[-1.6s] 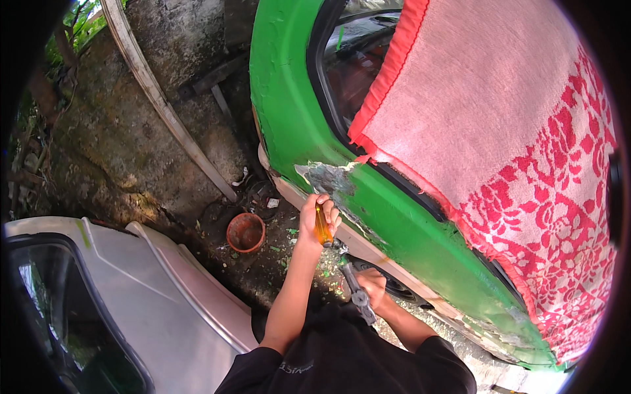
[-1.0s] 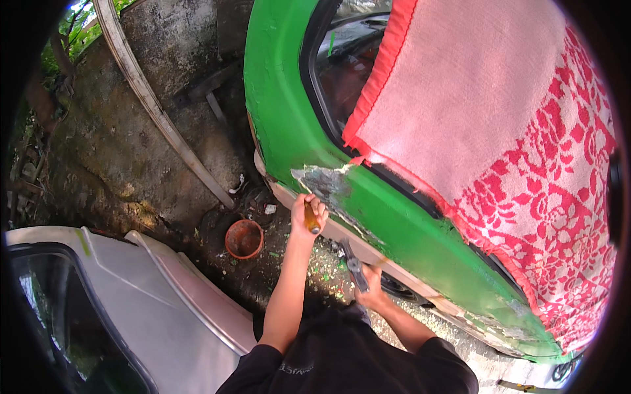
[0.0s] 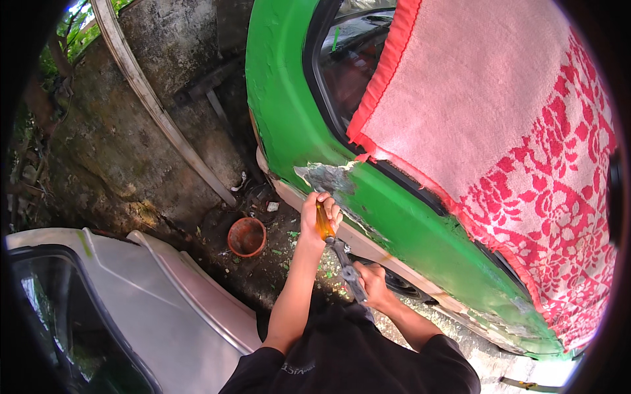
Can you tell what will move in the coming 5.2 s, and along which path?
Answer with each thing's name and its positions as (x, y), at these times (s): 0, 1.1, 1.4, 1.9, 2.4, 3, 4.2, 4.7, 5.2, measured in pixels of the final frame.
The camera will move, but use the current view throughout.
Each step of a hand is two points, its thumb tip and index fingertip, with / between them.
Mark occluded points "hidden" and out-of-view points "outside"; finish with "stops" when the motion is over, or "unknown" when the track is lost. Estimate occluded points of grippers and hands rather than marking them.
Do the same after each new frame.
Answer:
metal claw hammer: (349, 274) (356, 275) (350, 285) (358, 273) (354, 272) (350, 282) (343, 266) (362, 289) (359, 284)
left hand: (322, 192)/(322, 198) (323, 192)/(323, 199) (322, 188)/(321, 195) (310, 187)/(310, 193) (319, 193)/(319, 201) (319, 188)/(318, 195) stops

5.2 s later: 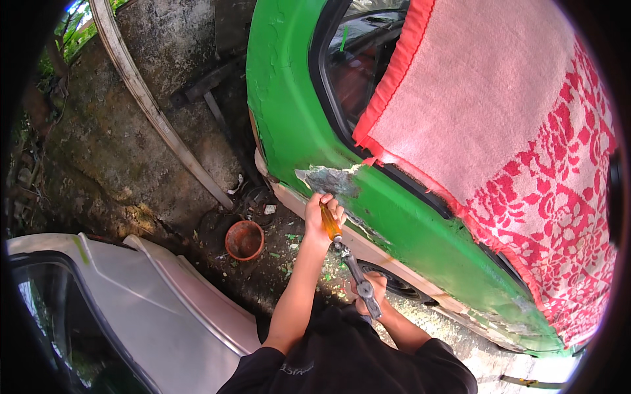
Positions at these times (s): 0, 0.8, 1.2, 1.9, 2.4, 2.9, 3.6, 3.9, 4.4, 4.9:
amber-handled screwdriver: (326, 212) (313, 207) (319, 216) (320, 210) (315, 215) (315, 214) (317, 214) (317, 213) (318, 212) (319, 220)
metal claw hammer: (365, 289) (360, 263) (362, 268) (359, 293) (358, 287) (358, 300) (349, 276) (355, 314) (371, 313) (347, 271)
right hand: (351, 283)/(353, 284) (357, 275)/(357, 281) (354, 278)/(355, 283) (352, 291)/(351, 289) (348, 289)/(351, 289) (343, 290)/(344, 288) (343, 280)/(344, 284) (341, 291)/(343, 289) (347, 294)/(353, 293) (346, 280)/(345, 282)

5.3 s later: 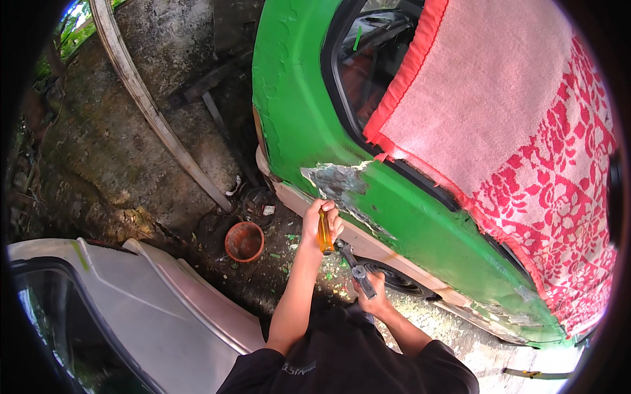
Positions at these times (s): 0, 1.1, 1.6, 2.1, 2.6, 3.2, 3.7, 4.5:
amber-handled screwdriver: (322, 219) (324, 216) (320, 215) (331, 218) (339, 217) (336, 225) stops
metal claw hammer: (359, 273) (358, 293) (354, 273) (361, 280) (370, 280) (373, 284) (369, 294) (368, 288)
left hand: (326, 199)/(326, 209) (326, 197)/(325, 206) (322, 196)/(322, 204) (333, 199)/(332, 210) (342, 197)/(339, 211) (348, 204)/(339, 213) (344, 208)/(339, 217) (346, 208)/(338, 216)
right hand: (358, 281)/(357, 284) (356, 290)/(354, 289) (352, 276)/(352, 278) (356, 282)/(356, 285) (367, 284)/(363, 284) (378, 292)/(376, 282) (375, 297)/(376, 289) (380, 291)/(378, 283)

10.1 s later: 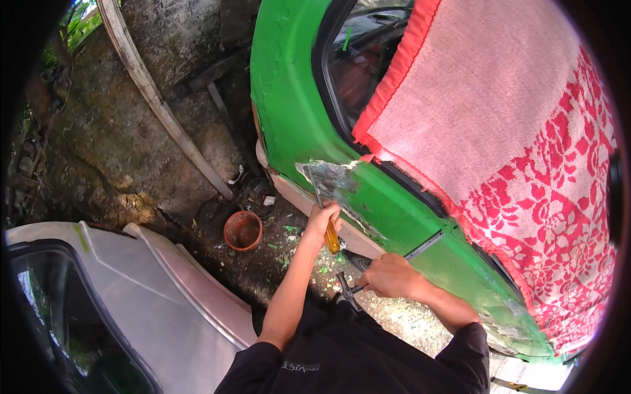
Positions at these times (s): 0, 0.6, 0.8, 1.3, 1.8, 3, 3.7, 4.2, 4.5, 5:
amber-handled screwdriver: (326, 218) (328, 217) (329, 217) (324, 215) (319, 219) (319, 216) (319, 209) (319, 205) stops
metal claw hammer: (357, 289) (360, 285) (360, 286) (359, 256) (367, 271) (357, 270) (353, 263) (357, 273) (352, 251) (378, 267)
left hand: (340, 204)/(333, 209) (341, 204)/(331, 210) (341, 203)/(331, 209) (335, 201)/(329, 206) (315, 209)/(322, 203) (320, 207)/(321, 208) (320, 198)/(320, 195) (322, 193)/(321, 192) stops
right hand: (372, 283)/(362, 279) (374, 282)/(365, 278) (372, 284)/(364, 279) (372, 264)/(365, 256) (375, 279)/(372, 268) (363, 278)/(361, 266) (359, 269)/(357, 263) (357, 268)/(354, 263) (355, 258)/(356, 256) (366, 263)/(364, 257)

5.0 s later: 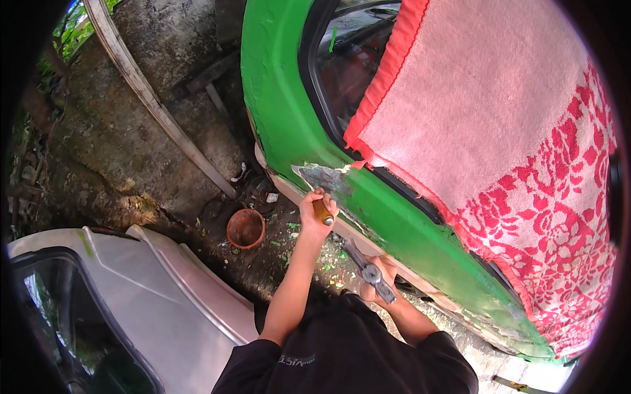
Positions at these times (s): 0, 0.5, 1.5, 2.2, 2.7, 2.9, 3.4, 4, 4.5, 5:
amber-handled screwdriver: (318, 206) (321, 207) (312, 216) (314, 216) (312, 211) (311, 214) (308, 216) (310, 218) (311, 217) (315, 221)
metal claw hammer: (372, 274) (380, 278) (355, 263) (361, 265) (336, 247) (348, 260) stops
left hand: (319, 195)/(320, 194) (322, 195)/(322, 194) (315, 203)/(314, 201) (316, 203)/(314, 200) (315, 200)/(314, 196) (313, 202)/(313, 198) (310, 203)/(310, 201) (311, 205)/(312, 201) stops
right hand: (360, 269)/(358, 264) (364, 266)/(362, 260) (356, 273)/(356, 271) (360, 271)/(357, 269) (347, 265)/(348, 261) (352, 271)/(352, 263) (354, 270)/(352, 267) (354, 270)/(355, 264) (354, 275)/(353, 267) (355, 276)/(352, 267)

